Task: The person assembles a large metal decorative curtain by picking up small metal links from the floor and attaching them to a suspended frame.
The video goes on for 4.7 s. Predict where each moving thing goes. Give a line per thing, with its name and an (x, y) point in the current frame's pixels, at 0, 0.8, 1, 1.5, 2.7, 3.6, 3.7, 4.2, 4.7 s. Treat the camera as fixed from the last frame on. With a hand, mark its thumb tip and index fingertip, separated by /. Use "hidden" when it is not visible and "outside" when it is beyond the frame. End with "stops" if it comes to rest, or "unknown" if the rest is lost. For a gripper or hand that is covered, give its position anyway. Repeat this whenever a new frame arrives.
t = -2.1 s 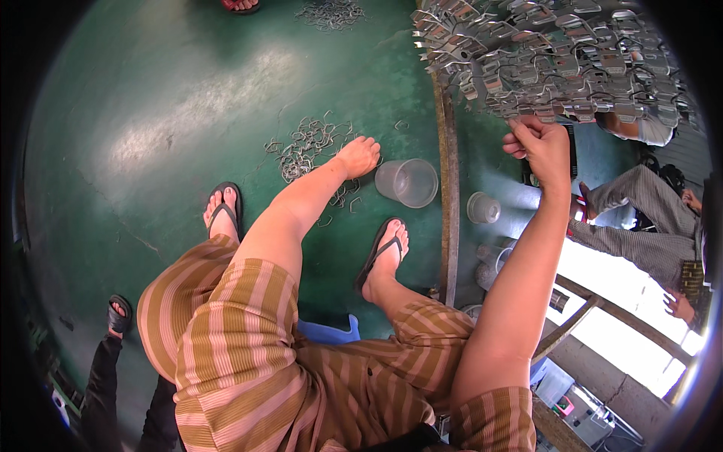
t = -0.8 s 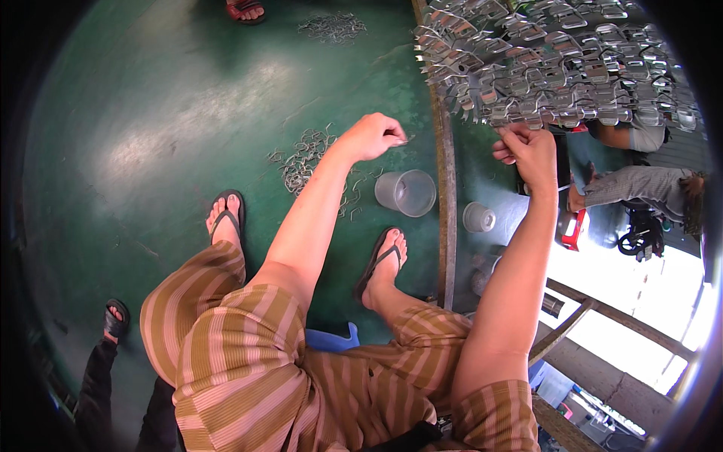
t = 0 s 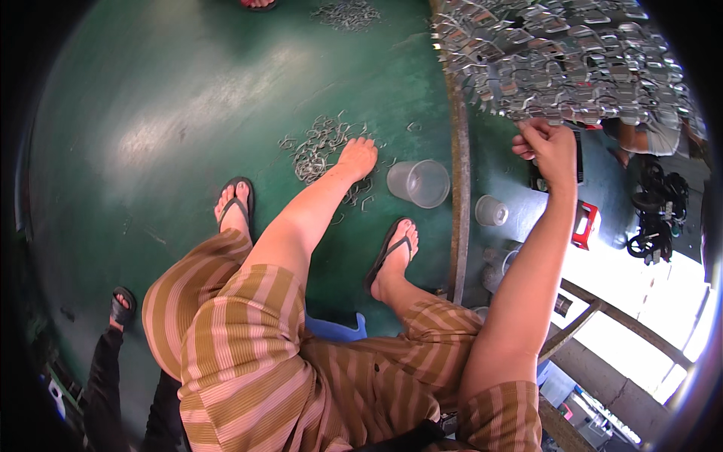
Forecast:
hanging rack of shiny metal clips: (559, 61) (573, 60) (572, 64) (564, 62) (589, 52) (589, 60) (590, 58) (593, 62) (580, 71)
left hand: (370, 154)/(371, 151) (487, 113)/(484, 109) (486, 117)/(484, 113) (484, 110)/(484, 105) (470, 102)/(476, 96) (482, 104)/(487, 97) (482, 105)/(486, 98) (486, 105)/(486, 105) (489, 113)/(492, 113)
right hand: (521, 123)/(520, 129) (518, 122)/(516, 129) (514, 120)/(514, 129) (502, 105)/(512, 110) (501, 100)/(507, 112) (511, 107)/(515, 116) (510, 106)/(514, 117) (512, 113)/(518, 126) (515, 123)/(519, 124)

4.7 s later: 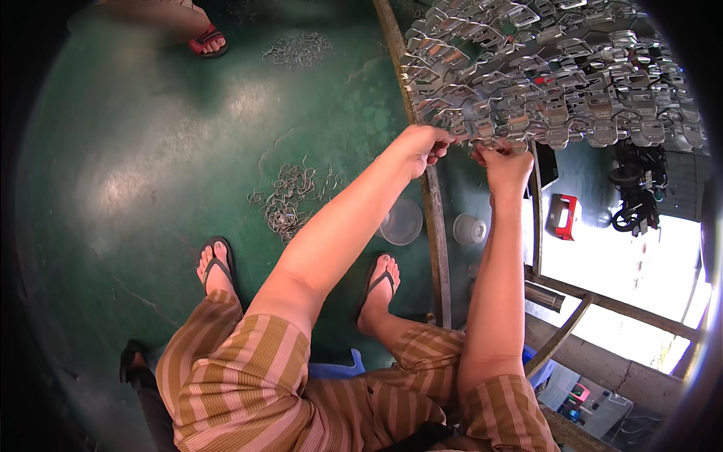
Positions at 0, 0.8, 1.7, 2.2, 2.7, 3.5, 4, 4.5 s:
hanging rack of shiny metal clips: (542, 77) (549, 77) (546, 79) (606, 102) hidden (686, 320) (661, 255) hidden
small metal wire hook: (461, 140) (465, 141) (461, 145) hidden hidden (428, 128) (431, 126) hidden
left hand: (451, 138)/(454, 138) (459, 144)/(459, 141) (453, 141)/(456, 140) (445, 155)/(442, 149) (431, 128)/(430, 121) (423, 122)/(417, 118) (422, 128)/(417, 125) (424, 141)/(418, 125)
right hand: (479, 144)/(484, 145) (481, 142)/(484, 141) (481, 144)/(481, 141) (477, 141)/(481, 152) (445, 125)/(452, 133) (432, 122)/(427, 120) (414, 122)/(413, 120) (419, 132)/(409, 128)

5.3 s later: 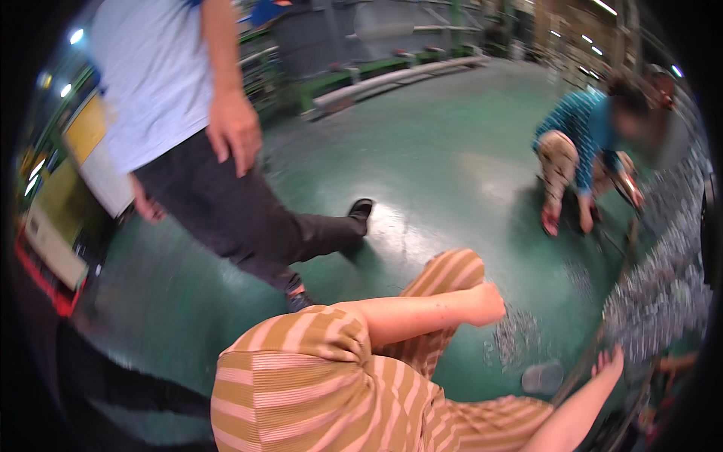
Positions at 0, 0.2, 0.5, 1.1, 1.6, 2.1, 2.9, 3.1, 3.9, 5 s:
hanging rack of shiny metal clips: (667, 266) (689, 255) (684, 290) (684, 290) (684, 290) (664, 296) (664, 299) (666, 300) (669, 301) (668, 293)
left hand: (482, 317)/(486, 313) (484, 357)/(495, 352) (481, 395)/(494, 391) (472, 400)/(483, 394) (476, 399)/(482, 395) (478, 401)/(483, 398) (513, 402)/(531, 395) (560, 379)/(572, 358) (572, 359)/(582, 328) (534, 374)/(541, 374)
right hand: (620, 346)/(616, 347) (625, 338)/(623, 339) (626, 356)/(621, 361) (629, 369)/(609, 370) (625, 365)/(614, 357) (607, 360)/(604, 356) stops

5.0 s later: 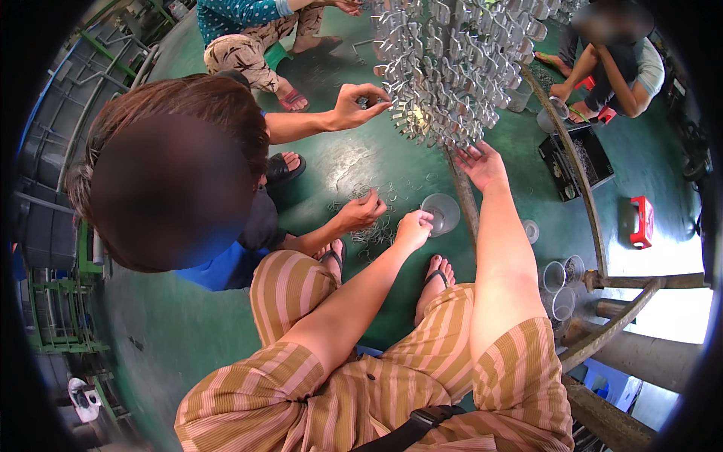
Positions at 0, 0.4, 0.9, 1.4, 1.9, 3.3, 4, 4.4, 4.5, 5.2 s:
hanging rack of shiny metal clips: (452, 68) (446, 68) (443, 66) (452, 44) (453, 47) (451, 56) (444, 59) stops
left hand: (424, 227)/(430, 217) (430, 236)/(434, 229) (429, 247)/(432, 240) (427, 251)/(431, 247) (423, 253)/(426, 248) (424, 257)/(427, 255) (425, 261)/(428, 258) stops

